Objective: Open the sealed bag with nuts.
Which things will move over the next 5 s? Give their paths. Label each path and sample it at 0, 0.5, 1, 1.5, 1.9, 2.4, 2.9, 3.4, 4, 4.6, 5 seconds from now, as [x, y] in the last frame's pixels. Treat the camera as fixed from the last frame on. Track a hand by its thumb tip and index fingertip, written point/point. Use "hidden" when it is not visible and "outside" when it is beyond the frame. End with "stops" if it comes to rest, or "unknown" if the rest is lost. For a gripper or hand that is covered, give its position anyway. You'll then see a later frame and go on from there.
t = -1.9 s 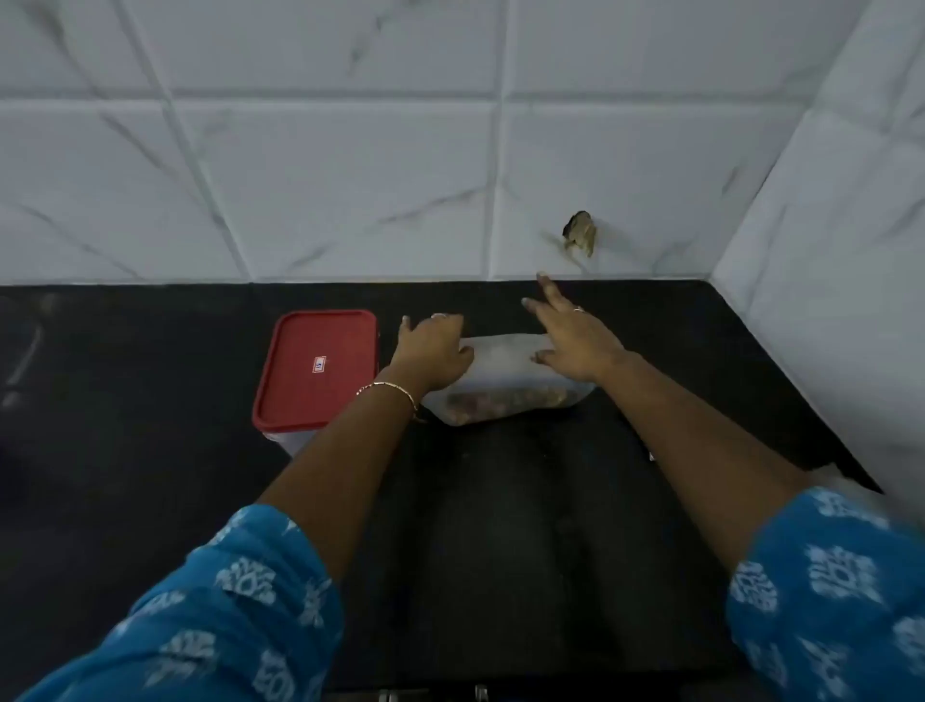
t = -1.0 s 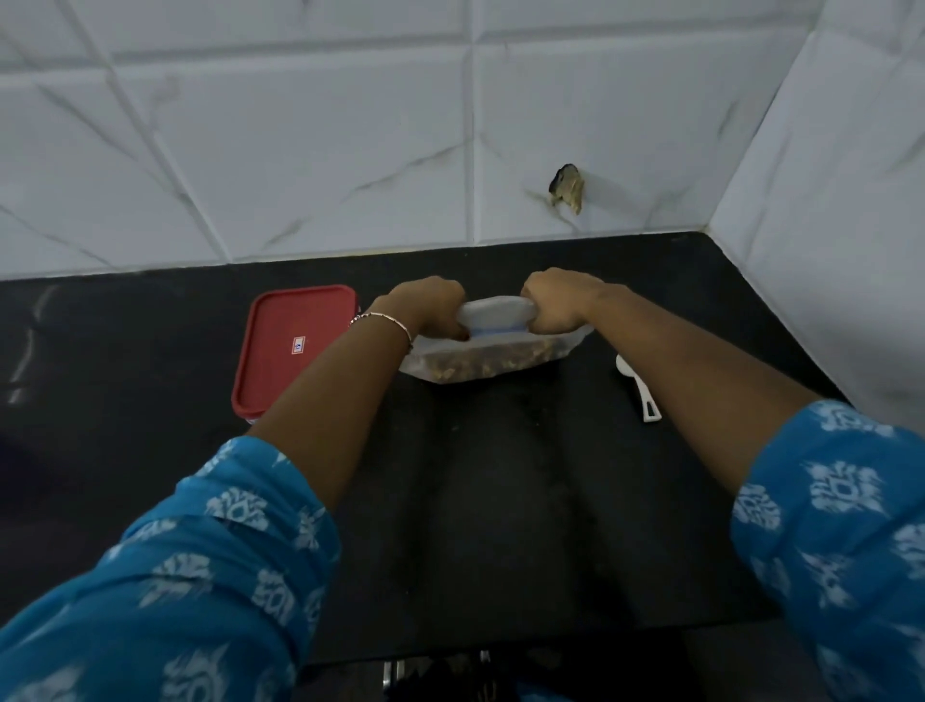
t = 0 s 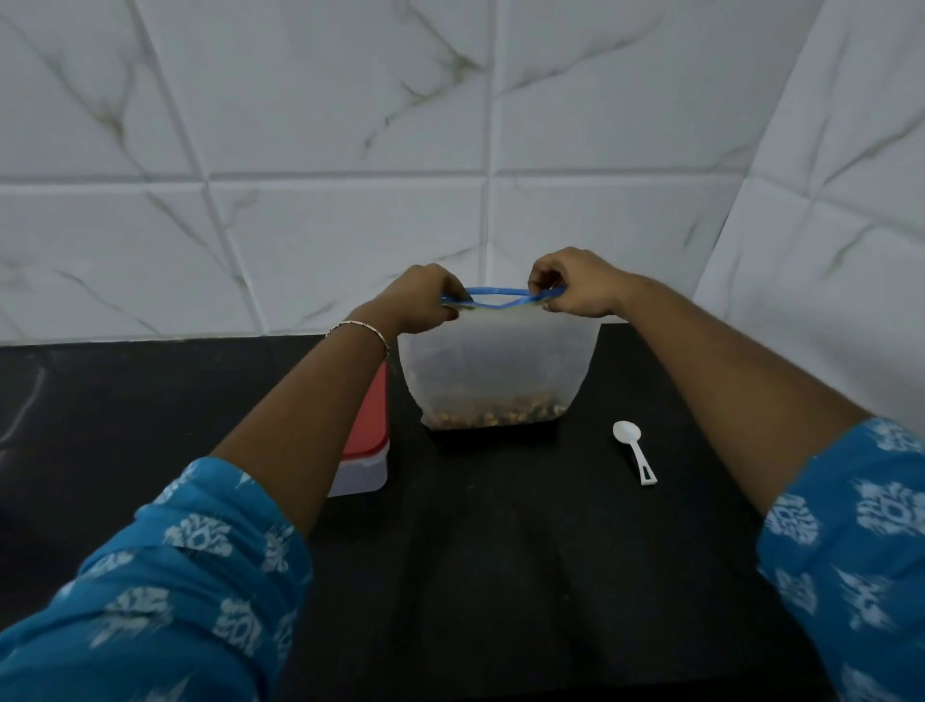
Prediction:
large blue-zip plastic bag of nuts: [496, 363] [498, 361] [496, 361] [499, 359] [496, 372] [493, 394] [495, 406] [495, 402] [497, 409] [496, 423] [502, 415]
left hand: [455, 310]/[465, 298] [453, 311]/[463, 286] [438, 359]/[446, 267] [450, 334]/[440, 282] [423, 335]/[433, 333] [405, 377]/[429, 367] [423, 334]/[427, 368] [448, 346]/[450, 372] [440, 357]/[408, 362] [433, 420]/[439, 433] [427, 405]/[445, 407]
right hand: [548, 307]/[535, 301] [532, 292]/[533, 307] [543, 305]/[566, 331] [565, 355]/[546, 328] [571, 338]/[567, 347] [578, 372]/[555, 368] [583, 346]/[554, 363] [561, 375]/[551, 372] [558, 381]/[555, 385] [553, 427]/[548, 422] [563, 411]/[556, 403]

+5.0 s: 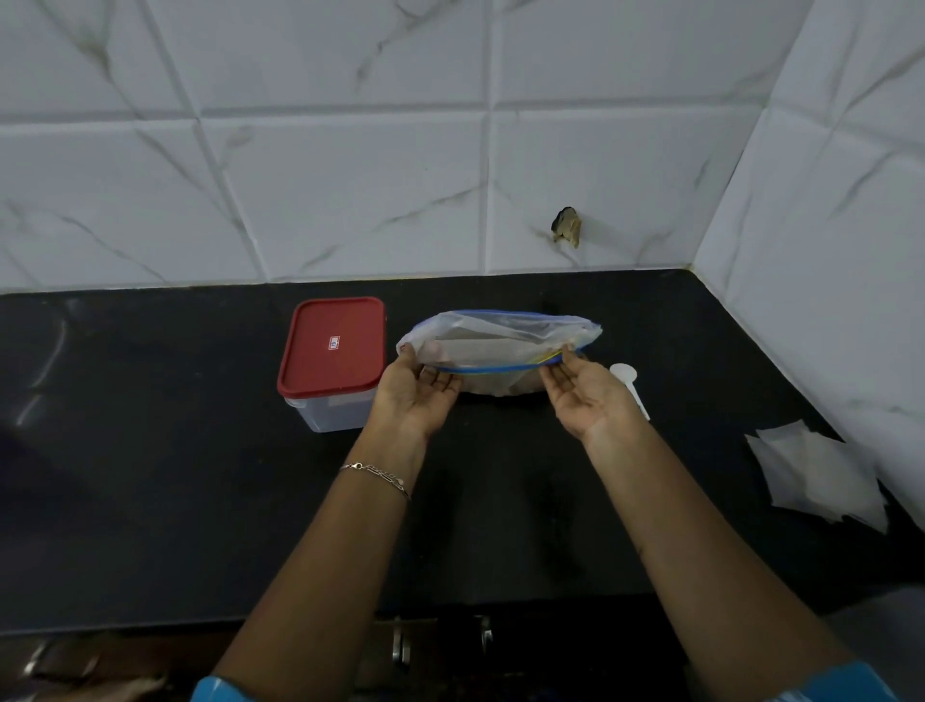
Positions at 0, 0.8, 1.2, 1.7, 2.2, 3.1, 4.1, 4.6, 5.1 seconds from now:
left hand: [421, 341]/[440, 344] [434, 327]/[390, 319] [446, 319]/[445, 315] [435, 322]/[446, 330] [446, 299]/[455, 308] [438, 330]/[416, 373] [431, 341]/[405, 354] [431, 342]/[440, 336] [438, 344]/[446, 327]
right hand: [556, 347]/[550, 339] [612, 321]/[623, 324] [560, 345]/[553, 330] [550, 335]/[542, 335] [556, 322]/[568, 305] [572, 361]/[563, 361] [562, 361]/[552, 346] [565, 351]/[558, 343] [563, 363]/[556, 337]

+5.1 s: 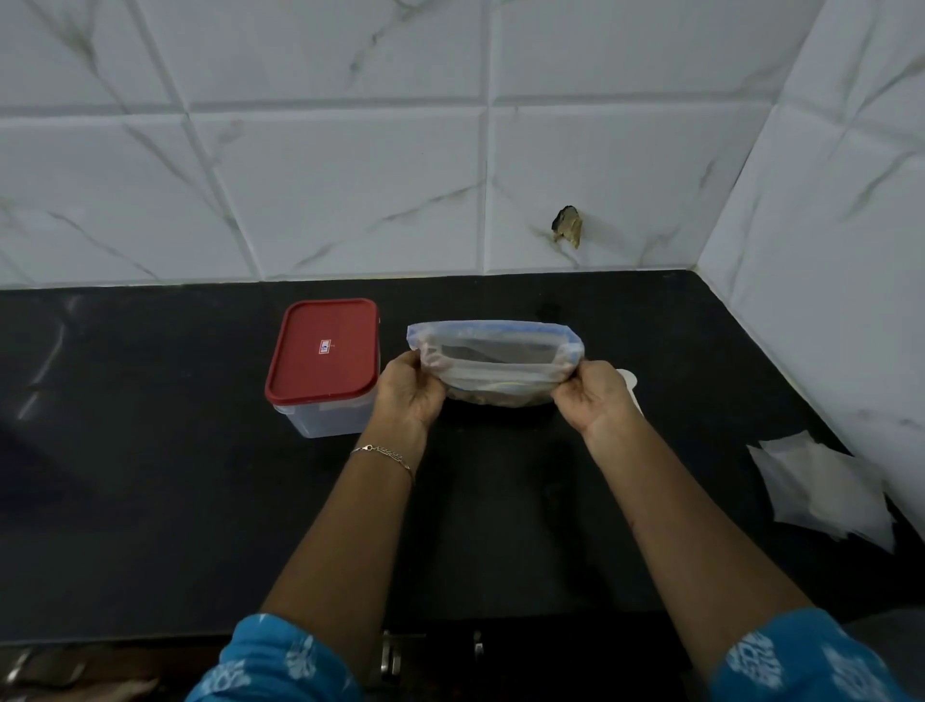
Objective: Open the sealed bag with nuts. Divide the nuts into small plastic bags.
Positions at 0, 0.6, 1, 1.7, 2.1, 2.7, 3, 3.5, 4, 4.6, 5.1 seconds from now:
large blue-zip plastic bag of nuts: [496, 362] [495, 381] [496, 396] stops
small clear plastic bag: hidden hidden hidden hidden hidden hidden hidden [829, 484] [829, 481] [858, 431] [625, 405]
left hand: [430, 350]/[439, 333] [428, 348]/[427, 363] [444, 370]/[441, 345] [464, 417]/[471, 330] [463, 417]/[464, 335] [478, 414]/[483, 376] [554, 409]/[553, 384] [715, 506]/[729, 479] [706, 501]/[710, 474] [742, 477]/[733, 459] [624, 414]/[612, 402]
right hand: [560, 371]/[553, 344] [560, 368]/[556, 361] [560, 383]/[565, 350] [545, 404]/[526, 341] [546, 410]/[543, 361] [554, 404]/[533, 381] [628, 412]/[620, 388] [806, 511]/[866, 492] [853, 519]/[844, 514] [898, 441]/[885, 444] [646, 401]/[621, 401]

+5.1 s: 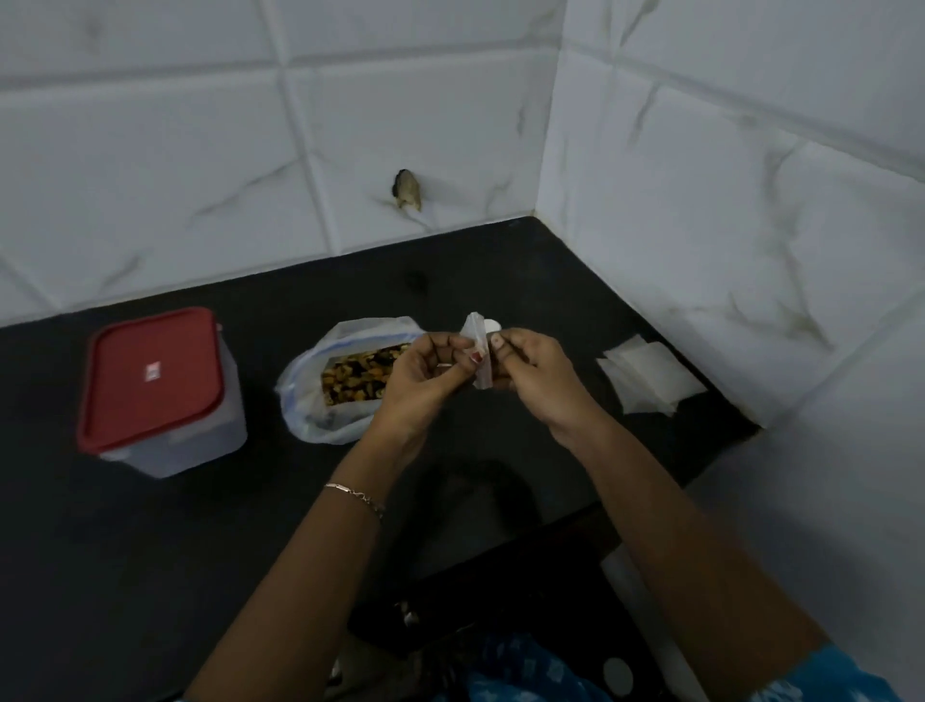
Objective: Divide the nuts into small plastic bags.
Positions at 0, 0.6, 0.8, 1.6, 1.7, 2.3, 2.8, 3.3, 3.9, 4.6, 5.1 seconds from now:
small clear plastic bag: [478, 350] [341, 402] [324, 407] [321, 405] [323, 403] [324, 395] [335, 403] [324, 393] [313, 403] [353, 381] [329, 383]
left hand: [478, 359]/[469, 350] [332, 406]/[334, 404] [310, 403]/[308, 403] [292, 405]/[294, 391] [294, 398]/[290, 385] [299, 390]/[313, 384] [314, 394]/[328, 386] [296, 381]/[300, 374] [344, 428]/[318, 353] [379, 396]/[356, 360] [363, 392]/[319, 356]
right hand: [495, 342]/[475, 348] [340, 393]/[338, 398] [319, 401]/[318, 406] [340, 398]/[331, 384] [337, 390]/[331, 372] [339, 385]/[337, 377] [351, 379]/[345, 363] [334, 396]/[334, 360] [313, 419]/[316, 377] [491, 350]/[490, 338] [494, 351]/[501, 356]

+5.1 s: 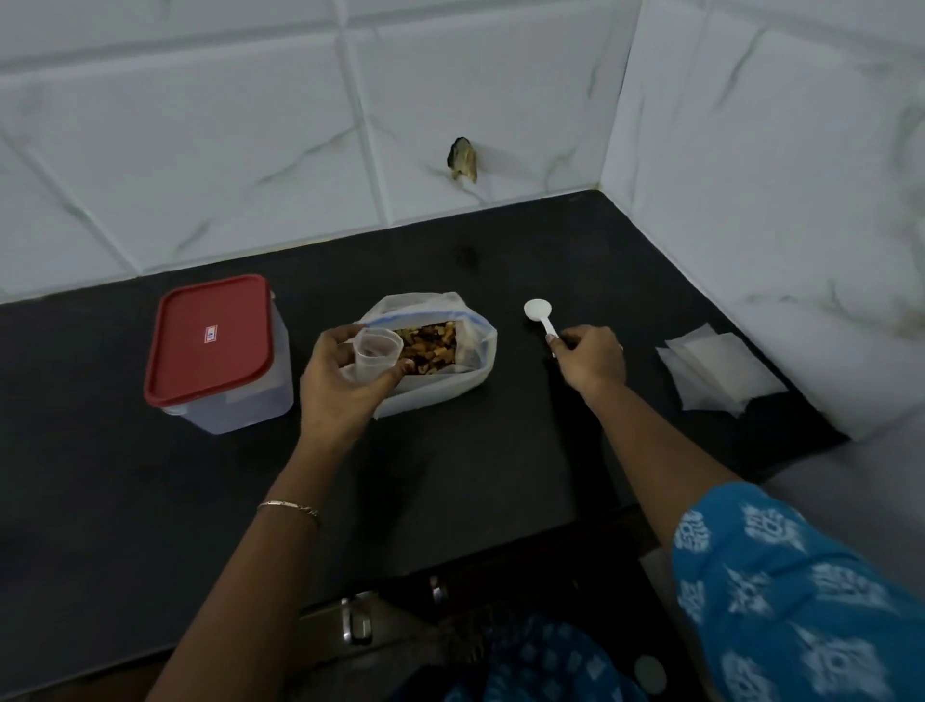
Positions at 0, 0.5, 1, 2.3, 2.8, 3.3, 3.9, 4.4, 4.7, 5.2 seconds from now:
white plastic measuring spoon: [546, 324] [496, 285] [428, 341] [413, 391] [408, 402] [421, 401] [407, 432] [379, 433] [379, 431] [426, 392]
small clear plastic bag: [373, 356] [334, 398] [341, 393] [353, 391] [353, 428] [377, 421] [382, 416] [375, 425] [374, 416] [378, 429]
left hand: [406, 367]/[365, 328] [365, 403]/[331, 373] [369, 400]/[340, 371] [383, 405]/[356, 363] [392, 429]/[352, 393] [409, 418]/[374, 397] [414, 417]/[378, 394] [412, 422]/[374, 390] [406, 412]/[370, 386] [399, 431]/[380, 413]
right hand: [545, 334]/[552, 340] [525, 309]/[518, 297] [459, 354]/[443, 341] [425, 380]/[417, 378] [432, 387]/[422, 393] [456, 385]/[445, 387] [436, 413]/[418, 413] [429, 406]/[399, 405] [431, 407]/[405, 405] [456, 377]/[441, 364]

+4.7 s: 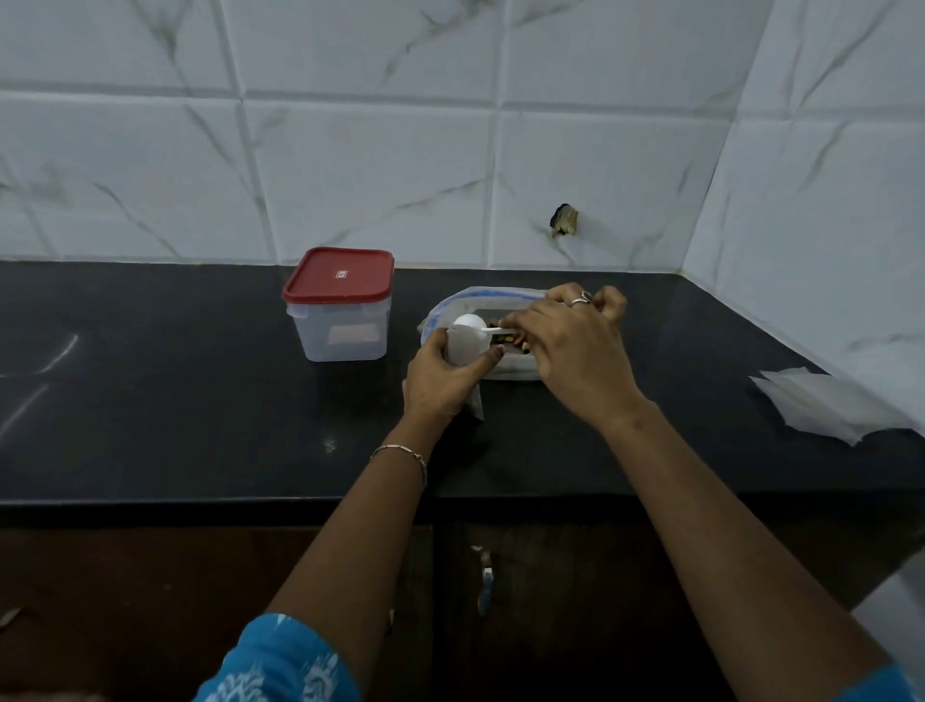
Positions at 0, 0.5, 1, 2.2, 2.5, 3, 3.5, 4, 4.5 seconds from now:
white plastic measuring spoon: [487, 329] [523, 337] [495, 332] [486, 353] [482, 348] [488, 329] [492, 315] [458, 331] [463, 324]
small clear plastic bag: [467, 356] [471, 362] [447, 365] [448, 364] [451, 364] [452, 357] stops
left hand: [502, 349]/[467, 334] [490, 367]/[475, 349] [463, 368]/[457, 344] [465, 363]/[461, 334] [466, 365]/[462, 336] [468, 365]/[445, 341] [466, 363]/[440, 339] [464, 353]/[436, 337] [463, 352]/[435, 335]
right hand: [532, 336]/[509, 327] [550, 337]/[537, 328] [518, 337]/[505, 333] [509, 356]/[495, 351] [504, 349]/[495, 352] [517, 340]/[506, 344] [528, 328]/[514, 331] [479, 323]/[460, 313] [499, 340]/[479, 315]

